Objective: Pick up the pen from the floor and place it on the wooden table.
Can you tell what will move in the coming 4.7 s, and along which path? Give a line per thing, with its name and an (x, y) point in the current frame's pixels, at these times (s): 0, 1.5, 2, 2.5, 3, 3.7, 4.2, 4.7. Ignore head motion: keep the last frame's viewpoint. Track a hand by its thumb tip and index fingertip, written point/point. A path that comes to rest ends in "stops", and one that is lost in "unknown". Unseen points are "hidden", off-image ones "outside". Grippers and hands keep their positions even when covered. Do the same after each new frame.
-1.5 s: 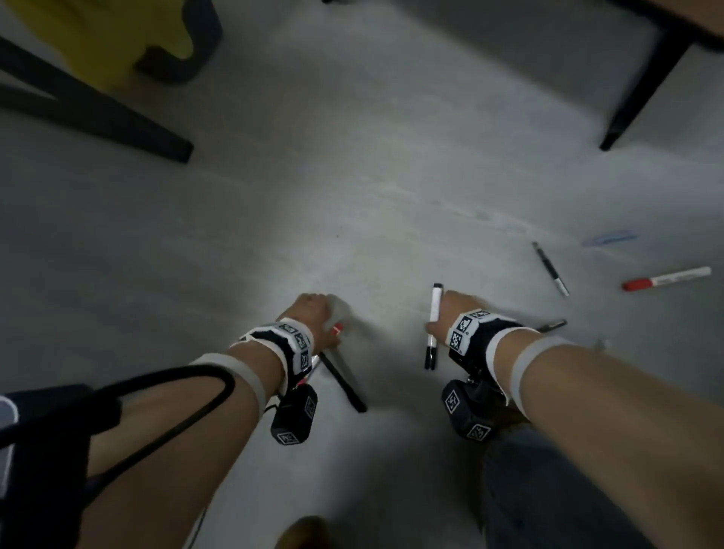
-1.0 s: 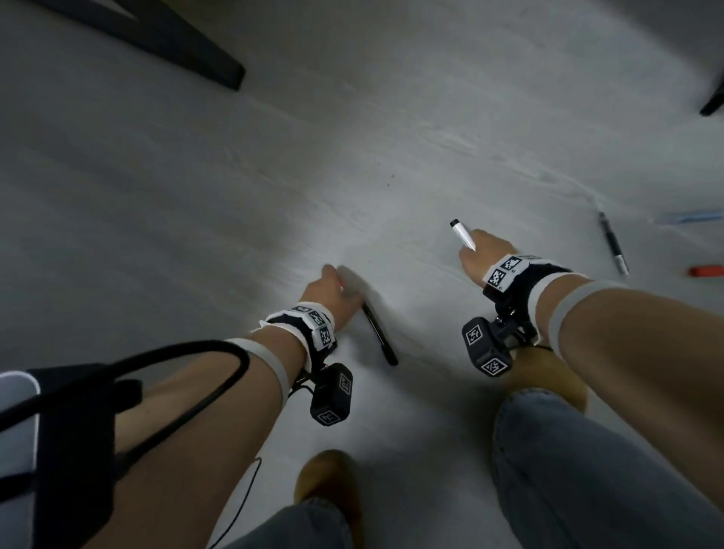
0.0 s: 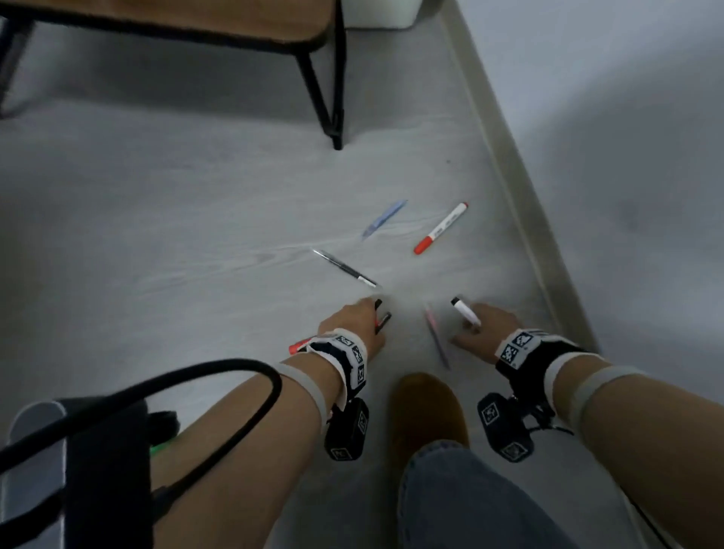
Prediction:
white marker with black cap: (467, 314) (360, 230) (124, 123) outside outside outside outside outside
white marker with red cap: (308, 343) hidden hidden hidden hidden hidden hidden outside
white marker with red cap: (441, 228) (353, 233) hidden hidden hidden hidden outside outside
black pen: (377, 307) (201, 156) (16, 76) outside outside outside outside outside
black and clear gel pen: (345, 268) (210, 143) outside hidden hidden hidden hidden hidden
blue pen: (385, 218) hidden hidden hidden hidden outside outside outside
pink pen: (436, 336) (342, 217) (109, 139) outside outside outside hidden hidden
left hand: (387, 333)/(373, 309) (214, 154)/(218, 171) (55, 76)/(60, 86) outside outside outside outside outside
right hand: (451, 338)/(468, 331) (371, 228)/(358, 211) (172, 180)/(147, 160) outside outside outside outside outside

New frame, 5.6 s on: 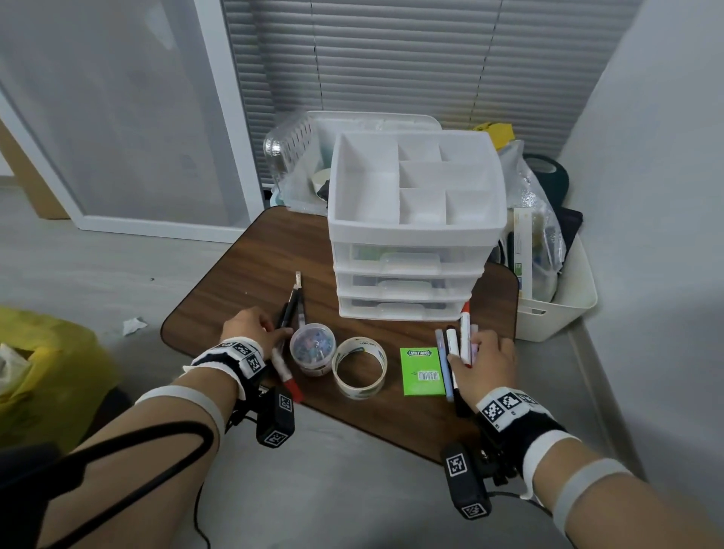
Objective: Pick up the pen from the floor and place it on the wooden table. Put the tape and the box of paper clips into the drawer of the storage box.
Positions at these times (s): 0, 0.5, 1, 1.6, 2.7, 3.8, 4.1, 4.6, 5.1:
white marker with black cap: (454, 351) (451, 351) (461, 370) stops
white marker with red cap: (282, 369) (287, 356) (293, 353) (310, 346) stops
black pen: (288, 310) (298, 308) (304, 295) (304, 295) hidden hidden hidden hidden hidden
pink pen: hidden (470, 339) (495, 355) stops
clear jar of paper clips: (313, 349) (313, 349) (319, 346) (341, 167) (371, 177) stops
roll of tape: (360, 367) (360, 367) (360, 371) (385, 330) (440, 326) (442, 237) (442, 237) (442, 237) hidden
clear plastic drawer: (409, 259) (409, 259) (409, 259) (409, 259) (410, 282) (405, 291) (401, 293) (408, 282) (411, 259)
left hand: (291, 330)/(270, 334) (303, 322)/(287, 311) (335, 372)/(330, 322) (352, 156)/(342, 119) (366, 277)/(340, 278) (369, 304)/(329, 262) (369, 313)/(358, 291) (374, 289)/(339, 218) (370, 248)/(342, 220)
right hand: (454, 361)/(472, 348) (450, 358)/(472, 345) (353, 399)/(356, 359) (369, 346)/(397, 306) (427, 320)/(413, 299) (455, 281)/(504, 210) (437, 276)/(437, 262) (455, 298)/(485, 208) (440, 307)/(441, 311)

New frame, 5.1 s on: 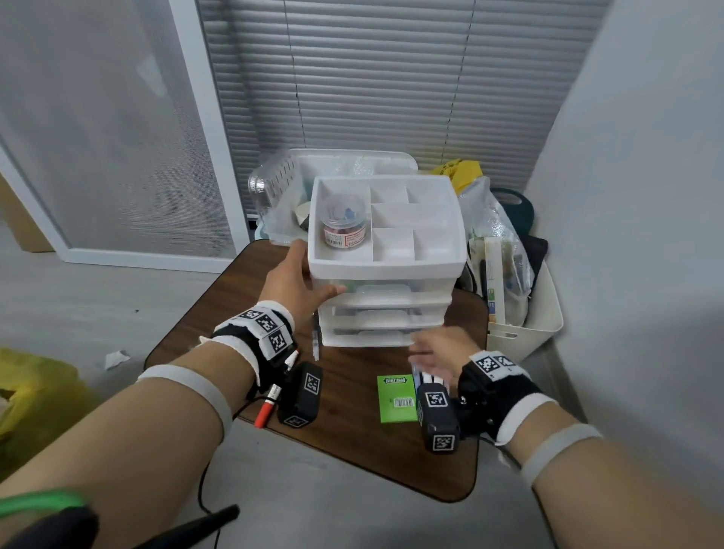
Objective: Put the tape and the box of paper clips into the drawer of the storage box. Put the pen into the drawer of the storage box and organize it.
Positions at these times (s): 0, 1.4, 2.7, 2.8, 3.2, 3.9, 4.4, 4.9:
white marker with black cap: (430, 398) (430, 398) (430, 398) (430, 398) (430, 398) (425, 374) (441, 367) (447, 337)
white marker with red cap: (276, 391) hidden hidden hidden hidden (286, 363) (287, 361) (302, 333)
white marker with red cap: (440, 370) (440, 370) (440, 370) (440, 370) (440, 370) (438, 349) (432, 348) (421, 349)
black pen: hidden hidden hidden hidden hidden (280, 339) (303, 339) (309, 332)
small green box: (397, 398) (386, 429) hidden hidden hidden hidden hidden hidden
clear plastic drawer: (382, 318) (385, 340) (383, 323) (383, 318) stops
left hand: (343, 286)/(317, 260) (334, 340)/(327, 350) (352, 331)/(318, 278) (349, 318)/(316, 282) (331, 335)/(305, 305) (288, 383)/(265, 359) (280, 379)/(271, 367) (314, 348)/(293, 346)
right hand: (411, 337)/(413, 341) (382, 411)/(378, 403) (443, 311)/(438, 289) (445, 304)/(443, 284) (427, 356)/(423, 357) (410, 389)/(446, 355) (440, 379)/(453, 370) (433, 359)/(449, 344)

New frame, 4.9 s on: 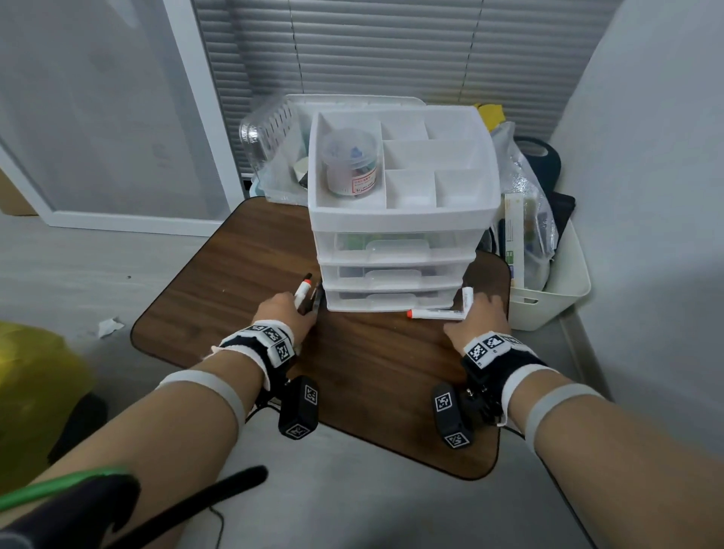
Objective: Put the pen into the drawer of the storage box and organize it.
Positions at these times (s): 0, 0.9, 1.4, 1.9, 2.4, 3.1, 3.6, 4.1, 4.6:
white marker with black cap: (467, 301) hidden hidden hidden hidden (399, 358) stops
white marker with red cap: (302, 294) (277, 294) (287, 288) (295, 312) (306, 308) (305, 331) (316, 361) (392, 326) (430, 326)
white marker with red cap: (437, 315) (427, 318) (431, 349) (458, 370) (364, 325) (373, 327) (379, 335) stops
black pen: (311, 297) (274, 250) (275, 244) (292, 267) hidden hidden hidden hidden hidden
black and clear gel pen: (318, 297) (289, 244) (291, 241) (308, 280) (311, 280) (317, 297) (342, 329) hidden hidden
clear plastic drawer: (391, 301) (390, 301) (396, 318) (396, 347) stops
left hand: (317, 314)/(294, 312) (297, 269)/(303, 292) (304, 262)/(309, 272) (319, 292)/(323, 307) (326, 309)/(325, 316) (318, 333)/(314, 347) (329, 371)/(299, 391) (386, 326)/(374, 329) (412, 329)/(423, 307)
right hand: (450, 326)/(467, 309) (394, 307)/(400, 311) (396, 336)/(394, 335) (415, 367)/(412, 369) (392, 328)/(372, 312) (398, 356)/(397, 348) (414, 365)/(403, 360) (428, 370)/(422, 354) (443, 371)/(460, 340)

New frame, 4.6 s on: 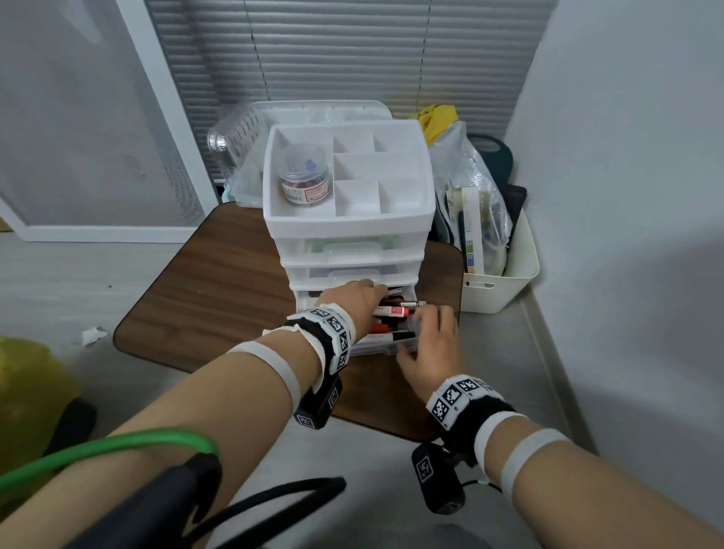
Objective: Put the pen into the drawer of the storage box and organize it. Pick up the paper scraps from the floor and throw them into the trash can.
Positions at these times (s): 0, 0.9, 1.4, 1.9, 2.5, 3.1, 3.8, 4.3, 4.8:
white marker with red cap: (387, 311) (354, 310) hidden hidden hidden hidden hidden hidden hidden
clear plastic drawer: (373, 332) (355, 320) (354, 304) (306, 276) (306, 276) (306, 276) (306, 276) (306, 276) hidden
low wooden table: (300, 311) (300, 311) (300, 311) (300, 311) (297, 315) (297, 293) (288, 285) stops
left hand: (371, 315)/(381, 295) (330, 343)/(294, 274) (322, 301)/(292, 257) (266, 295)/(242, 267) (183, 300)/(140, 304) (190, 306)/(157, 300) (261, 297)/(246, 274) (98, 327)/(102, 323) (89, 325)/(86, 319)
right hand: (399, 350)/(412, 321) (382, 342)/(421, 266) (390, 298)/(409, 267) (389, 321)/(397, 296) (433, 317)/(444, 301) (410, 276)/(423, 260) (350, 290)/(359, 292) (134, 311)/(137, 318) (112, 265)/(114, 270)

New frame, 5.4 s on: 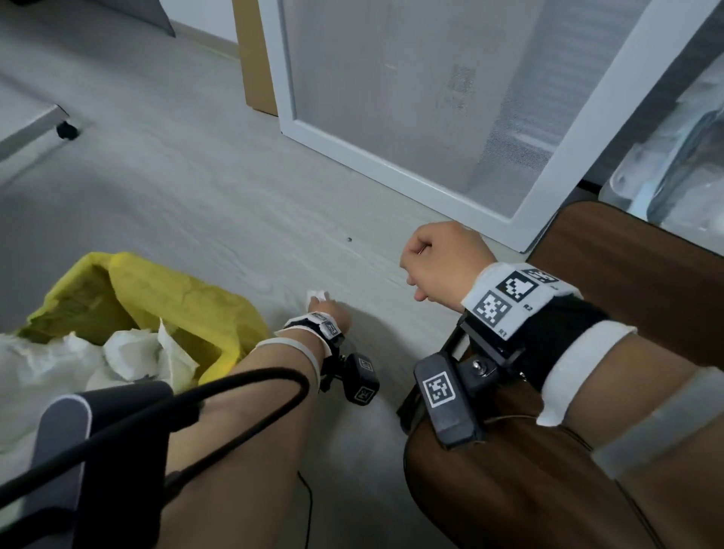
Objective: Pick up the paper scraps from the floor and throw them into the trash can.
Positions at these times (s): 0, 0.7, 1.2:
white paper scrap: (318, 297) (330, 295) (331, 227)
left hand: (336, 311)/(330, 304) (340, 309)/(337, 304) (308, 226)/(317, 217)
right hand: (410, 256)/(402, 266) (406, 269)/(393, 278) (353, 229)/(341, 240)

